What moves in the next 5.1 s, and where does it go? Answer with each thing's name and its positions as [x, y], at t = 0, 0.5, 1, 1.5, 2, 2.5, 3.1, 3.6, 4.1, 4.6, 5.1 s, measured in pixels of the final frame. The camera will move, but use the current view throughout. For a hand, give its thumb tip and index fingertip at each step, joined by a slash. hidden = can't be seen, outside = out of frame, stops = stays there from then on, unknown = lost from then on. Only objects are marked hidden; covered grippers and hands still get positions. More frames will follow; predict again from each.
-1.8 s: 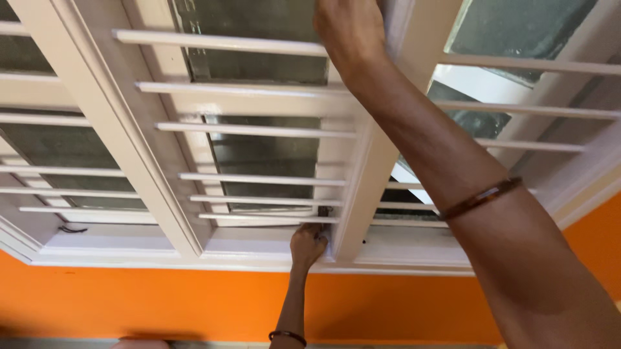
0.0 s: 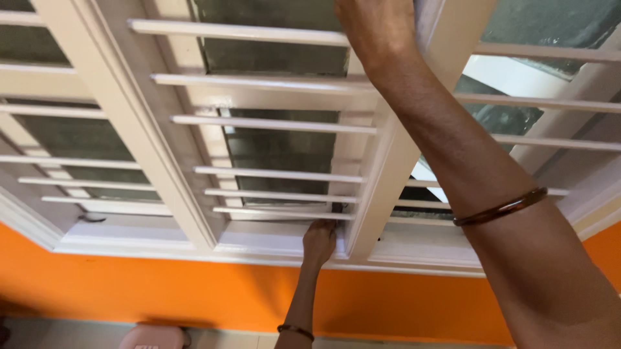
metal window slide bolt: [337, 210] [335, 210] [332, 212] [337, 210] [346, 214] [344, 214] [345, 220] [350, 220] [345, 220] [343, 216] [342, 213]
left hand: [332, 229]/[335, 220] [329, 233]/[330, 227] [330, 225]/[327, 217] [335, 230]/[335, 225] [336, 235]/[335, 236] [333, 237]/[334, 241] [334, 243]/[336, 235] [338, 245]/[339, 244] [346, 239]/[347, 237] [345, 235]/[343, 228] [345, 235]/[342, 223]

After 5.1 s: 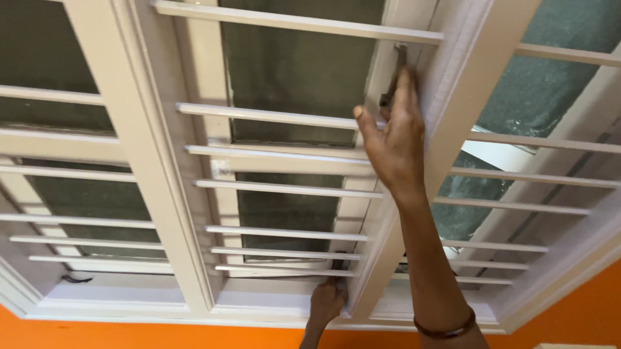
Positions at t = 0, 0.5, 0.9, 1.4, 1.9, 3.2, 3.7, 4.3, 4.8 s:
left hand: [343, 288]/[339, 276] [343, 302]/[344, 284] [322, 203]/[331, 191] [311, 170]/[300, 160] [313, 180]/[295, 161] [319, 162]/[306, 159] [322, 163]/[309, 157] [209, 225]/[213, 192] [130, 283]/[134, 273]
right hand: [357, 103]/[406, 57] [362, 102]/[382, 60] [383, 99]/[385, 98] [391, 105]/[398, 104] [389, 108]/[393, 92] [389, 117]/[391, 92] [390, 119]/[392, 97] [320, 143]/[322, 129] [130, 306]/[122, 300]

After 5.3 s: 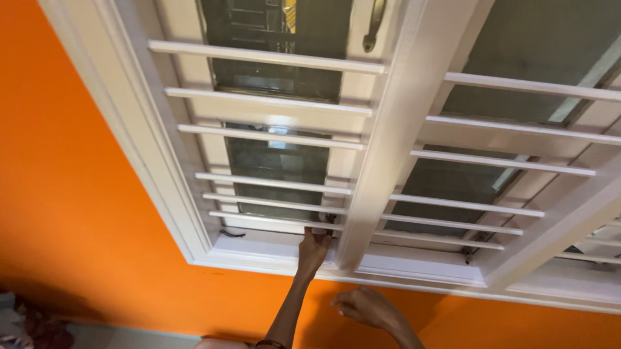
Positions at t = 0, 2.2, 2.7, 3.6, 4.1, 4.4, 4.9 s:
metal window slide bolt: [329, 223] [339, 224] [342, 226] [336, 216] [340, 217] [338, 208] [330, 222]
left hand: [329, 237]/[319, 224] [406, 62]/[398, 39] unknown
right hand: [342, 312]/[336, 304] [335, 226]/[329, 230] [337, 223]/[328, 219] [330, 223]/[323, 220] [330, 221]/[327, 218] [328, 216]/[327, 213] [303, 269]/[306, 253]

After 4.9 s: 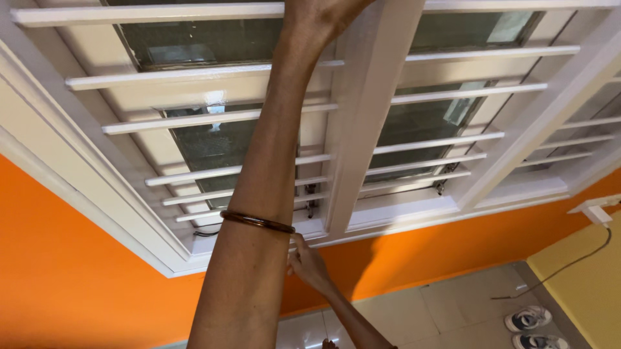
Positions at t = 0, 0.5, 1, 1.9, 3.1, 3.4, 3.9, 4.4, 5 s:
metal window slide bolt: [311, 197] [311, 197] [307, 203] [306, 204] [303, 204] [305, 203] [314, 209] [295, 223] hidden
left hand: outside outside [382, 4]/outside [389, 4]/outside outside [386, 1]/outside [386, 6]/outside [383, 22]/outside outside
right hand: [292, 252]/[289, 236] [297, 249]/[293, 236] [298, 241]/[310, 220] [304, 235]/[306, 219] [303, 239]/[306, 211] [314, 223]/[309, 215] [305, 229]/[306, 222] [317, 204]/[296, 168] outside

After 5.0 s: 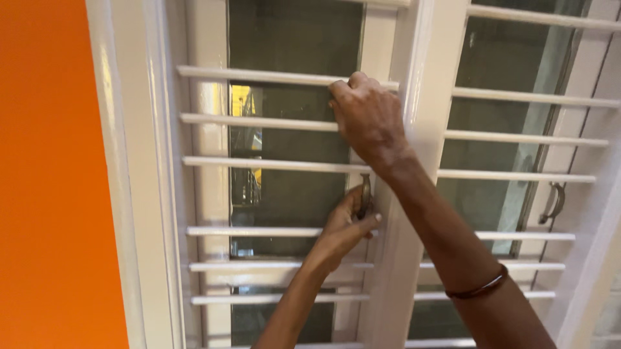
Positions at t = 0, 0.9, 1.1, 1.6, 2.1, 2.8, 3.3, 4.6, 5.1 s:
left hand: [379, 217]/[370, 185] [322, 116]/[310, 117] [325, 127]/[312, 117] [329, 128]/[308, 125] [335, 59]/[317, 55] [331, 61]/[319, 84] [327, 60]/[317, 81] [329, 62]/[319, 83] [333, 66]/[322, 86]
right hand: [331, 102]/[335, 92] [330, 98]/[343, 86] [339, 93]/[344, 85] [336, 104]/[343, 95] outside outside outside outside outside

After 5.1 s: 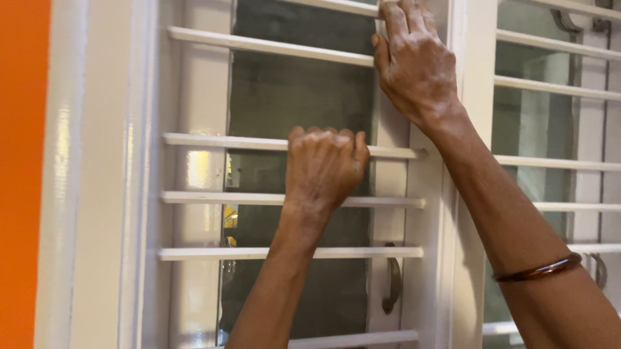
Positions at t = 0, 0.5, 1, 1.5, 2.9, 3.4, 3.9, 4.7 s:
left hand: [360, 135]/[344, 157] [360, 139]/[339, 164] [353, 141]/[333, 158] [408, 144]/[400, 130] [513, 181]/[522, 161] unknown
right hand: [378, 36]/[388, 9] [371, 91]/[389, 79] [421, 113]/[420, 91] [606, 156]/[592, 161] [614, 178]/outside outside outside outside

